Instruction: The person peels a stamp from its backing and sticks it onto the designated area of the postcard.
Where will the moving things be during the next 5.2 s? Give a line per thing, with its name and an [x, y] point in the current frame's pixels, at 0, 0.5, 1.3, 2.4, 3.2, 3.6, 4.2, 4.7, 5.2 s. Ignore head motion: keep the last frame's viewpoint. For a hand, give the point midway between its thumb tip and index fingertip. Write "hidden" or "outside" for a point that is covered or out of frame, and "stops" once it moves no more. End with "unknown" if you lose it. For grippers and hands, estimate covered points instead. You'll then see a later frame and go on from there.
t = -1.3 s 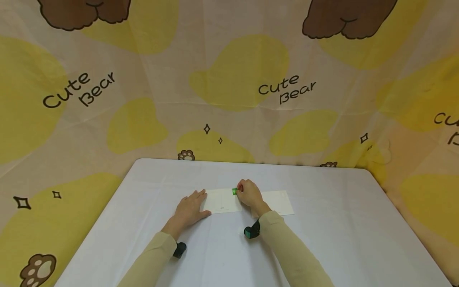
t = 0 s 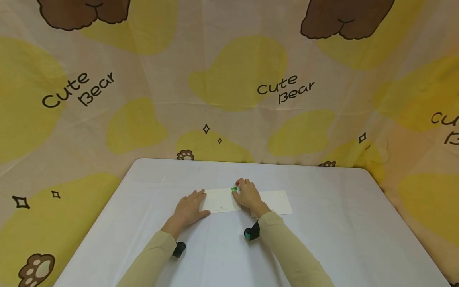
right hand: [233, 189] [233, 188] [229, 198] [230, 195] [231, 198] stops

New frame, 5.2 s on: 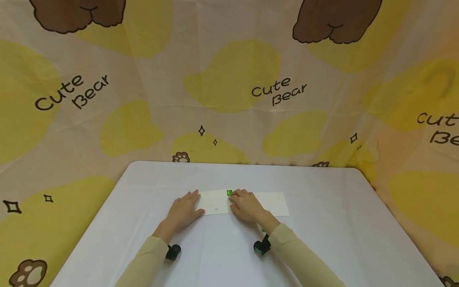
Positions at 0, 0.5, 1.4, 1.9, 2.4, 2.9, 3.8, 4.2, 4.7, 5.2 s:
left hand: [199, 203] [199, 204] [225, 207] [238, 207] [244, 205] unknown
right hand: [227, 202] [230, 202] [249, 206] [261, 217] [266, 223] stops

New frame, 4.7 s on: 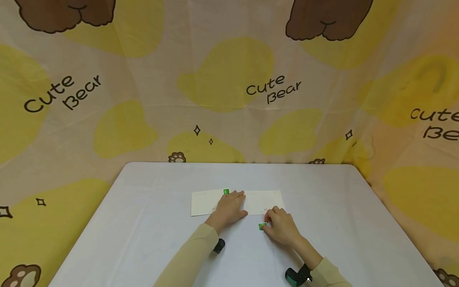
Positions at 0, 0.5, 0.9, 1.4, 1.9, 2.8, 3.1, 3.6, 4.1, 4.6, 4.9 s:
green postage stamp: [263, 226] [262, 227] [262, 225] [261, 220] [257, 217] [250, 217] [250, 215] [249, 212] stops
left hand: [243, 205] [243, 205] [245, 204] [249, 206] [249, 212] [245, 218] [243, 215] [243, 211] stops
right hand: [262, 226] [264, 224] [264, 223] [263, 219] [259, 216] [251, 217] [250, 214] [250, 212] stops

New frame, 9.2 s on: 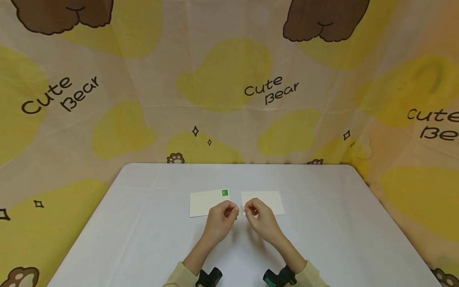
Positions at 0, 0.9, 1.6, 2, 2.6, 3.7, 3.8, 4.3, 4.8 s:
small white stamp backing paper: [243, 211] [247, 210] [250, 224] [251, 228] stops
right hand: [243, 211] [249, 211] [254, 222] [255, 227] [256, 229] [249, 220] [248, 219] [244, 217] [244, 219]

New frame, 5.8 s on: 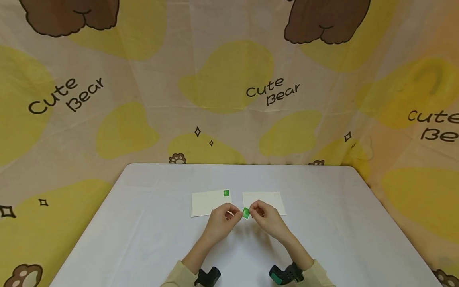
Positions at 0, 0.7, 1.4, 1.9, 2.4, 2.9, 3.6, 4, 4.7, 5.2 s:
green postage stamp: [246, 213] [247, 213] [252, 211] [256, 210] [263, 209] [267, 209] [273, 204] [277, 200] [278, 194] [277, 195]
left hand: [239, 215] [241, 216] [244, 215] [245, 215] [243, 207] stops
right hand: [247, 213] [248, 212] [252, 209] [257, 208] [264, 208] [268, 208] [274, 203] [278, 198] [279, 193] [278, 194]

